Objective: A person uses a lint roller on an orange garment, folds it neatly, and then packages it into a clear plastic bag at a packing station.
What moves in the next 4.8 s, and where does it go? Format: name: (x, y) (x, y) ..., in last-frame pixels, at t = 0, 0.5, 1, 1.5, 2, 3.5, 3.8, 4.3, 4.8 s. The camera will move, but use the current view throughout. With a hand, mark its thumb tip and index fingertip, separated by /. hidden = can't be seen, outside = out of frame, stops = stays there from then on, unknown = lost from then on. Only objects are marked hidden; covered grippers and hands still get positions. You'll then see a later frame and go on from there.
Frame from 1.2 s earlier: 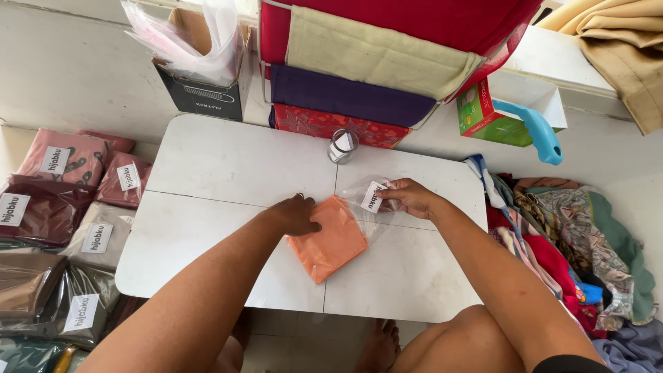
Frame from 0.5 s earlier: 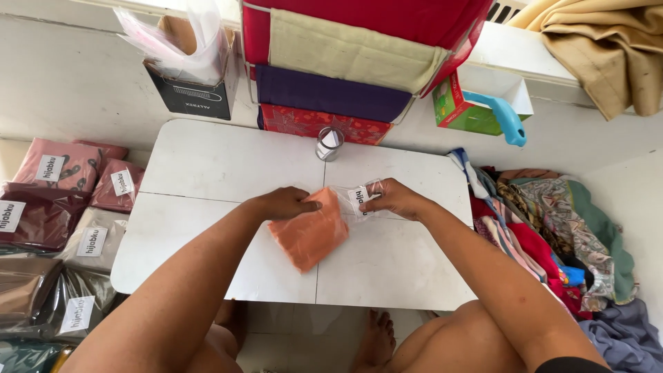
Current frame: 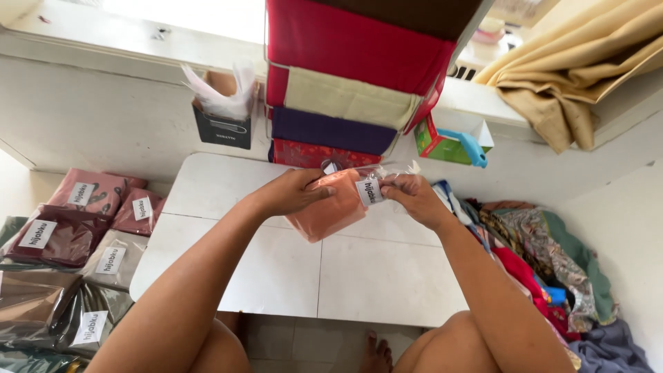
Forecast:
folded orange garment: (327, 205) (337, 203) (337, 206) (336, 209) (328, 213) (332, 226) (337, 232) stops
clear plastic bag with white label: (365, 194) (367, 199) (361, 205) (356, 206) (348, 212) (336, 214) (337, 223) stops
left hand: (331, 192)/(323, 194) (343, 193)/(337, 186) (347, 194)/(339, 187) (348, 192)/(340, 188) (327, 219)/(332, 193) (320, 218)/(323, 208) (315, 218)/(315, 210) (317, 208)/(319, 211) (314, 208)/(311, 194)
right hand: (378, 196)/(375, 191) (378, 201)/(373, 193) (368, 205)/(368, 202) (359, 210)/(361, 205) (363, 219)/(363, 207) (356, 214)/(355, 204) (359, 221)/(356, 215) (371, 210)/(366, 210) (372, 218)/(366, 213)

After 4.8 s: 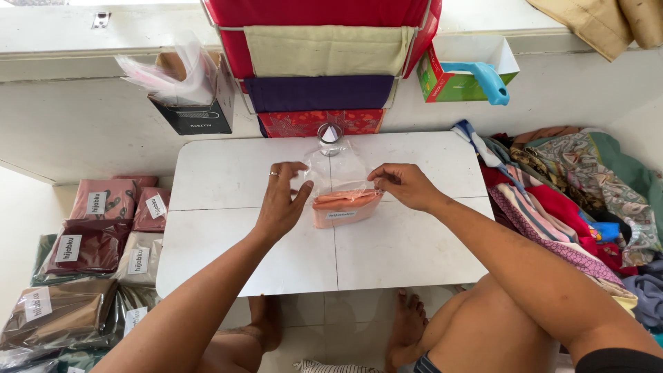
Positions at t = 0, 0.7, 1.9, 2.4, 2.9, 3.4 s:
folded orange garment: (345, 206) (344, 207) (342, 221) (341, 221) (378, 127) (253, 207)
clear plastic bag with white label: (342, 193) (344, 206) (342, 220) (341, 220) (378, 127) (252, 206)
left hand: (309, 187)/(303, 172) (328, 205)/(315, 199) (346, 247)/(337, 210) (333, 217)/(289, 192) (353, 129)/(336, 101) (239, 231)/(240, 216)
right hand: (377, 185)/(370, 179) (360, 204)/(359, 192) (346, 238)/(354, 202) (357, 213)/(367, 193) (419, 112)/(420, 110) (342, 172)/(340, 140)

